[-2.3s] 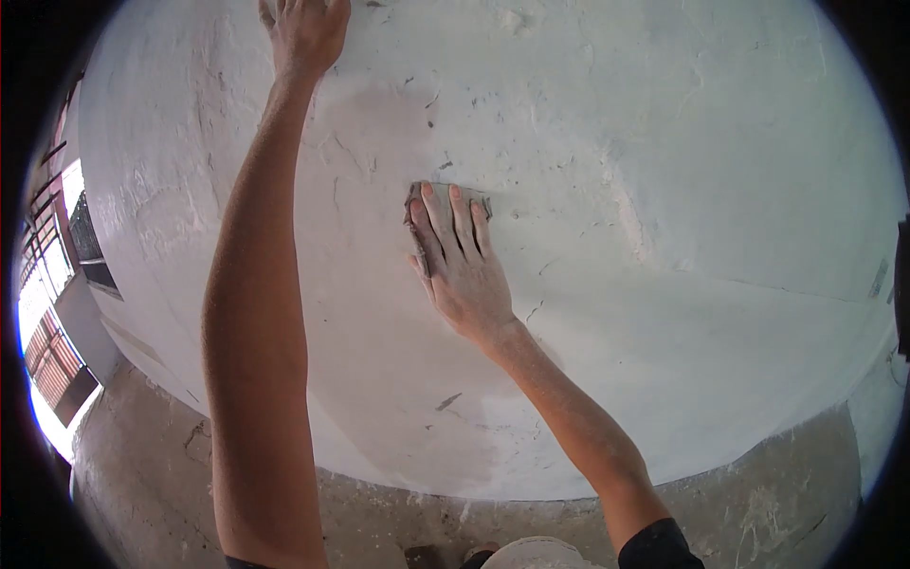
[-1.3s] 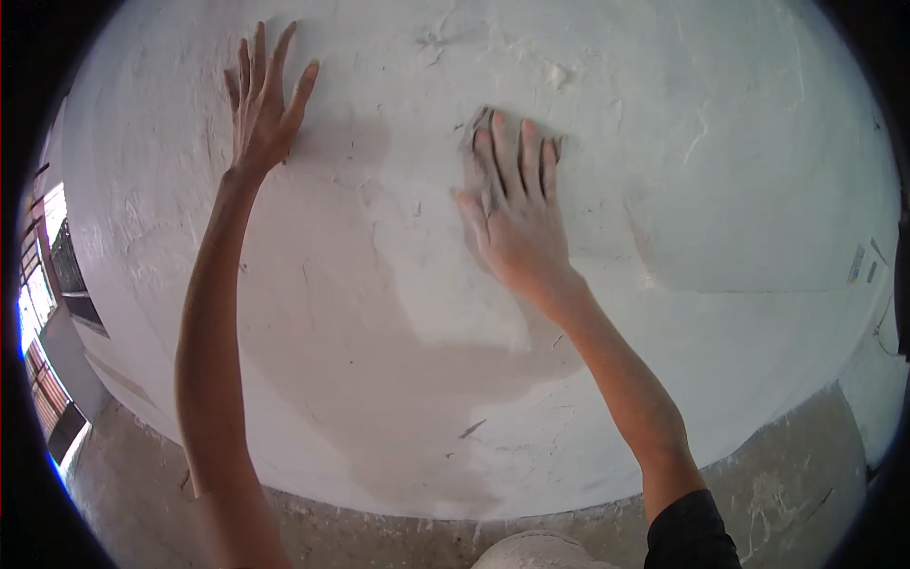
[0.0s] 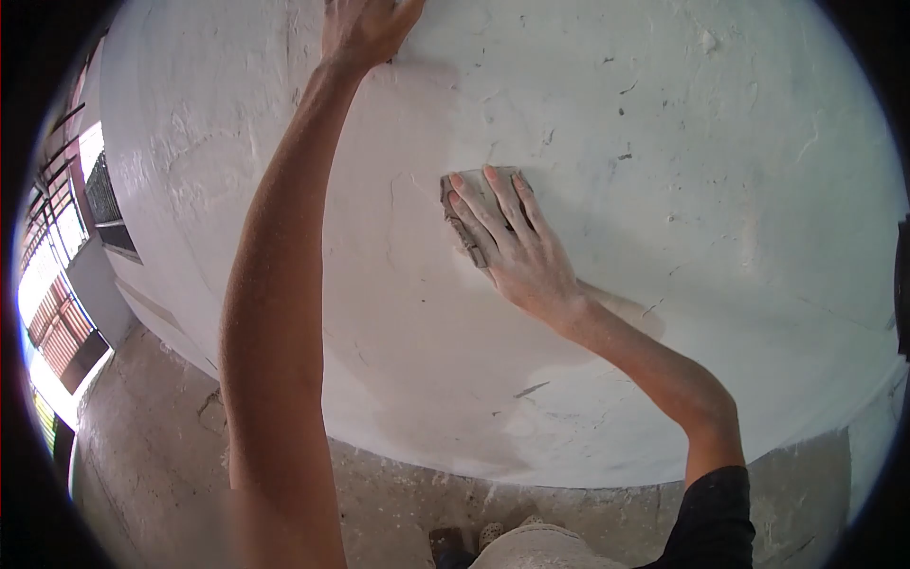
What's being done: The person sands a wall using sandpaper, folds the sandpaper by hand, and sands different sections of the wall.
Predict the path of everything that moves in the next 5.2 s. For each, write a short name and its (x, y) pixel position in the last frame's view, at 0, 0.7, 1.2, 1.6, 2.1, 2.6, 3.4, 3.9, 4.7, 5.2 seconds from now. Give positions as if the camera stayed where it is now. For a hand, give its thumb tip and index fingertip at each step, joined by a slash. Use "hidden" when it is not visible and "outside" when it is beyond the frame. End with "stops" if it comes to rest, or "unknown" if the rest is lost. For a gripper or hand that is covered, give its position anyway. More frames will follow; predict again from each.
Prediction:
gray sandpaper sheet: (481, 211) (493, 255) (484, 258) (468, 246) (475, 251) (452, 218) (479, 227) (479, 228) (525, 280) (613, 269)
right hand: (476, 250)/(458, 206) (486, 280)/(467, 244) (478, 284)/(456, 246) (465, 277)/(448, 235) (451, 276)/(446, 234) (436, 245)/(429, 200) (481, 254)/(452, 216) (490, 259)/(454, 222) (513, 306)/(496, 273) (556, 278)/(593, 240)

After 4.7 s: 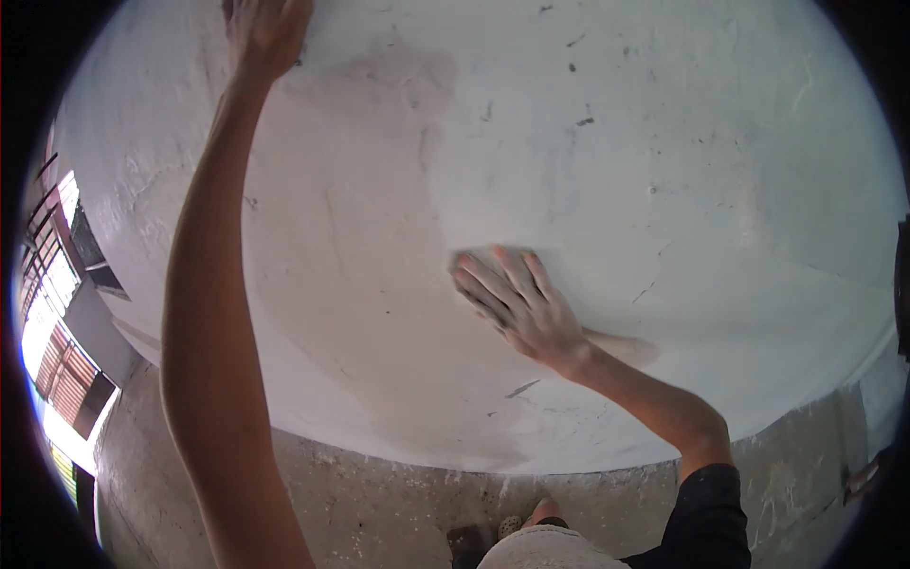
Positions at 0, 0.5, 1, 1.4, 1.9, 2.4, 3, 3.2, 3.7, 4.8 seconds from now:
gray sandpaper sheet: (492, 279) (591, 255) (546, 315) (602, 302) (497, 316) (445, 280) (566, 346) (529, 311) (582, 352) (430, 313)
right hand: (483, 308)/(456, 275) (528, 272)/(564, 224) (514, 340)/(519, 300) (546, 321)/(578, 280) (474, 345)/(463, 309) (417, 314)/(415, 270) (522, 363)/(533, 330) (483, 340)/(494, 298) (544, 372)/(549, 342) (407, 337)/(403, 303)

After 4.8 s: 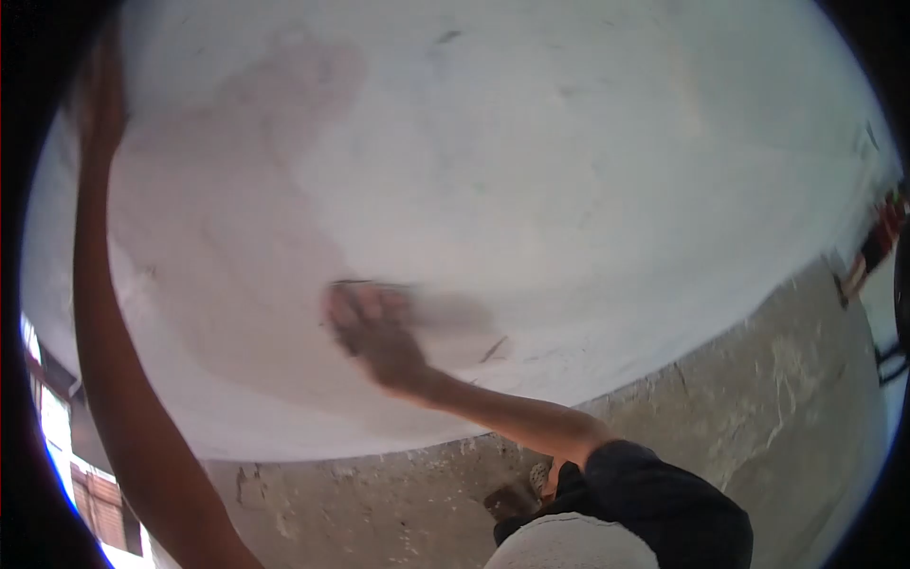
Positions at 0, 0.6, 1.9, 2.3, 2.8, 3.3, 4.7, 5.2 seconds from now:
gray sandpaper sheet: (365, 309) (600, 281) outside outside outside outside (217, 10) (241, 62)
right hand: (352, 341)/(334, 309) (557, 303)/(574, 267) (567, 29)/outside (340, 29)/outside (275, 57)/outside (235, 73)/(214, 11) (204, 98)/(177, 37) (253, 129)/(196, 83)

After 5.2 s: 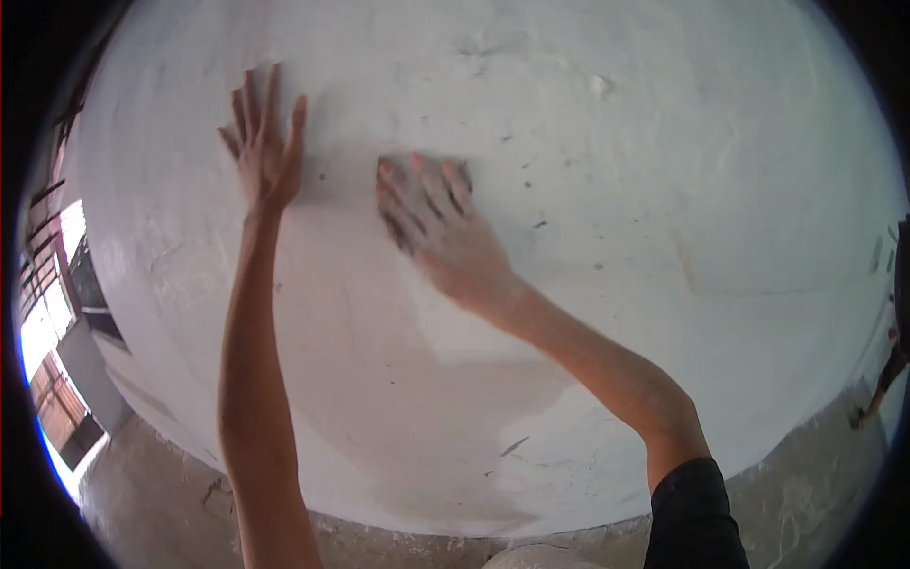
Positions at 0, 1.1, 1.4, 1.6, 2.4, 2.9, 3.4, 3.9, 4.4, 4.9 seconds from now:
gray sandpaper sheet: (421, 195) (537, 328) (650, 313) (596, 324) (674, 365) (532, 406) (665, 507) (729, 530) (802, 526) (817, 527)
right hand: (416, 240)/(391, 194) (503, 355)/(513, 313) (601, 333)/(630, 297) (542, 344)/(577, 309) (654, 360)/(684, 351) (492, 423)/(519, 395) (670, 507)/(664, 503) (742, 529)/(737, 526) (814, 519)/(802, 523) unknown

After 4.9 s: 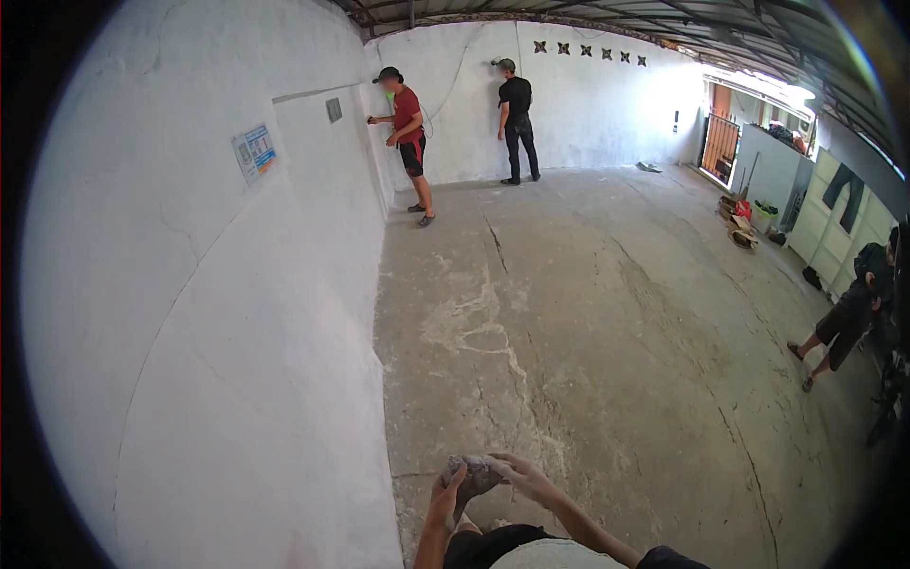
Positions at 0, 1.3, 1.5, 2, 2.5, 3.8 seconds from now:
gray sandpaper sheet: (475, 474) (414, 382) (412, 369) (426, 329) (456, 332) (322, 291)
left hand: (464, 467)/(470, 464) (392, 369)/(408, 371) (400, 359)/(407, 363) (414, 322)/(417, 324) (451, 326)/(445, 329) (313, 286)/(313, 294)
right hand: (498, 460)/(490, 455) (425, 373)/(429, 369) (429, 347)/(433, 341) (499, 173)/(474, 172) (541, 154)/(532, 151) (345, 278)/(323, 291)

